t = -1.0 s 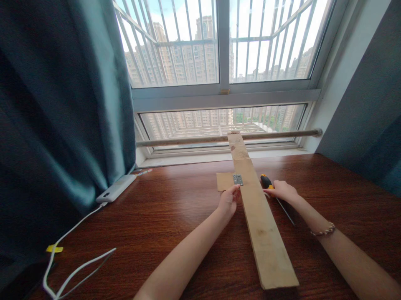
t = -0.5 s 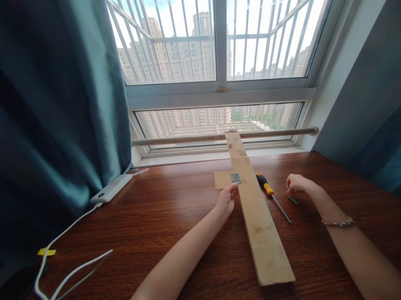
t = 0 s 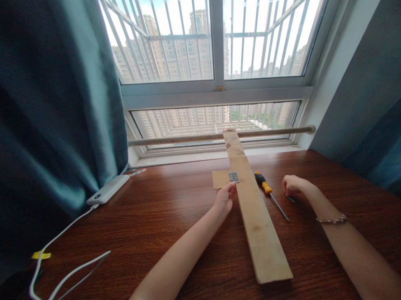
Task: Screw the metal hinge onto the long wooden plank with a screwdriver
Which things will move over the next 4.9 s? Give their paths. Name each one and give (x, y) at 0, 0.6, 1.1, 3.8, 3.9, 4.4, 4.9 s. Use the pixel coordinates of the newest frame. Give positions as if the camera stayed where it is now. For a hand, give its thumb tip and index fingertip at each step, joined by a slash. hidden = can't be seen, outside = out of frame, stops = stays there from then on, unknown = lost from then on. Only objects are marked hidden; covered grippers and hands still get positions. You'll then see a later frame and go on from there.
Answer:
small metal screw: hidden (268, 173) (261, 175) hidden hidden hidden hidden
right hand: (290, 195)/(287, 194) (269, 173)/(267, 174) (264, 177)/(262, 178) unknown

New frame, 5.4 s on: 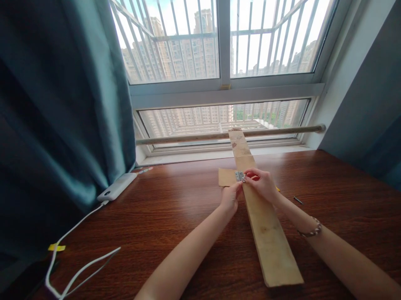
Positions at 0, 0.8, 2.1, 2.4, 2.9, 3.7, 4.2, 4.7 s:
black and yellow screwdriver: (276, 192) (276, 192) (276, 192) (276, 192) (277, 190) (274, 154) (270, 157) (259, 163)
right hand: (245, 177)/(243, 175) (245, 180)/(241, 178) (244, 179)/(242, 181) (246, 179)/(246, 176) (270, 190)/(274, 186) (272, 154)/(274, 152) (267, 158)/(269, 157) (259, 167)/(255, 163)

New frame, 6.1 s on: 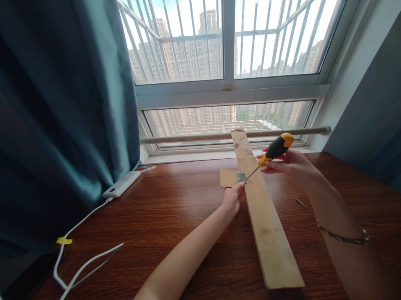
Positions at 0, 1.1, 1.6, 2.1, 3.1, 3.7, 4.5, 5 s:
black and yellow screwdriver: (264, 160) (264, 160) (262, 164) (261, 164) (291, 155) (275, 181) (275, 185) (275, 185)
left hand: (245, 183)/(242, 178) (244, 183)/(242, 179) (235, 179)/(236, 178) (236, 179)/(235, 178) (240, 184)/(236, 182) stops
right hand: (264, 163)/(264, 155) (258, 160)/(268, 161) (260, 164)/(267, 164) (264, 166)/(263, 152) (289, 141)/(289, 153) (267, 174)/(270, 169) (265, 179)/(269, 173) (264, 179)/(271, 175)

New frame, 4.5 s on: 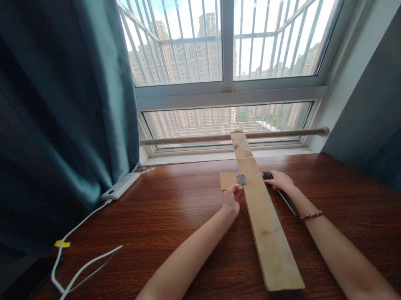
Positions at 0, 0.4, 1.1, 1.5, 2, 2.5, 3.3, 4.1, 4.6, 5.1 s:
black and yellow screwdriver: (274, 186) (275, 186) (277, 186) (277, 186) (277, 186) (277, 186) (276, 188) (284, 150) (264, 162) (255, 170)
small metal screw: hidden hidden hidden (279, 175) (242, 182) (240, 182) (239, 183) hidden hidden hidden
right hand: (265, 180)/(268, 174) (264, 180)/(270, 176) (290, 192)/(294, 190) (281, 178)/(282, 178) (243, 180)/(242, 179) (241, 181)/(238, 182) (266, 176)/(270, 175) (289, 146)/(290, 146) (266, 160)/(270, 157) (256, 171)/(263, 162)

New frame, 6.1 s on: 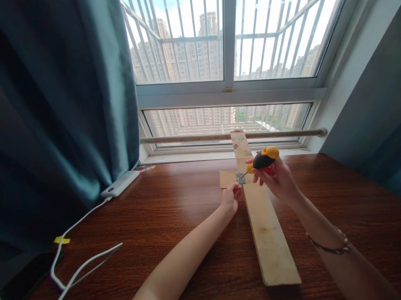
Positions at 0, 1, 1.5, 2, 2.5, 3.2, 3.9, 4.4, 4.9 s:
black and yellow screwdriver: (253, 167) (260, 163) (256, 167) (253, 169) (259, 165) (261, 165) (259, 167) stops
right hand: (253, 171)/(257, 159) (258, 161)/(262, 154) (251, 168)/(265, 167) (252, 174)/(252, 166) (253, 166)/(259, 157) (253, 167)/(255, 161) (258, 168)/(259, 154) (257, 162)/(267, 169) (257, 170)/(256, 158)

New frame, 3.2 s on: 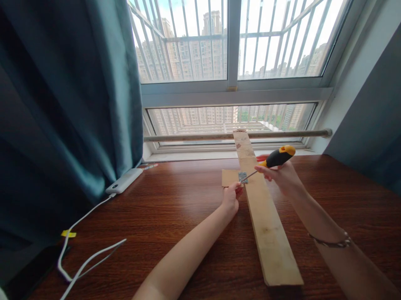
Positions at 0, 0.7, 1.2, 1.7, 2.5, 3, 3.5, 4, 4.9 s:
right hand: (256, 167)/(258, 160) (261, 168)/(262, 154) (260, 162)/(270, 169) (260, 169)/(259, 157) (269, 157)/(275, 165) (261, 163)/(265, 157) (259, 166)/(262, 164) (261, 173)/(263, 167) (262, 161)/(266, 169)

